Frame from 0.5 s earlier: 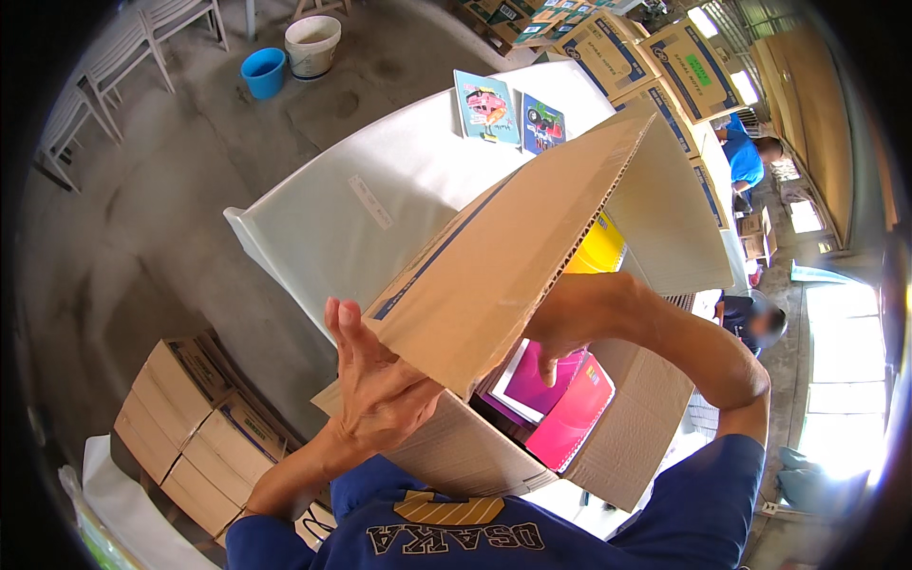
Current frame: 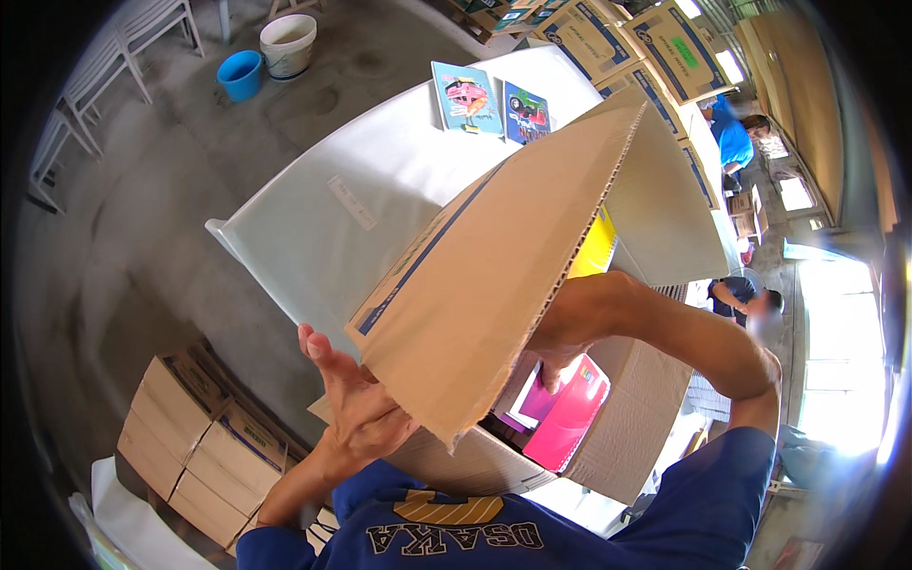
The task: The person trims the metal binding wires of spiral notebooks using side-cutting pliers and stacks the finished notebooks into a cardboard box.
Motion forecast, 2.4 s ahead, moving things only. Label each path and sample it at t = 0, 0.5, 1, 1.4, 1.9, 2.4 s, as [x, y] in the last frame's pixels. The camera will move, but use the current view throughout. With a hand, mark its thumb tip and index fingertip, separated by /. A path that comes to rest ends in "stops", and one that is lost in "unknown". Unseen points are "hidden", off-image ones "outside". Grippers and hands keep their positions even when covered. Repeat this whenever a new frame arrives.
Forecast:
stack of magenta spiral notebooks: [533, 392] [513, 367] [703, 391] [584, 463] [556, 443] [637, 507]
left hand: [391, 374]/[437, 361] [396, 370]/[429, 363] [372, 352]/[385, 323] [370, 330]/[400, 296] [337, 299]/[364, 255] [366, 332]/[377, 302]
right hand: [564, 398]/[488, 348] [579, 381]/[482, 336] [736, 389]/[713, 352] [611, 474]/[600, 466] [575, 451]/[549, 447] [689, 432]/[692, 419]

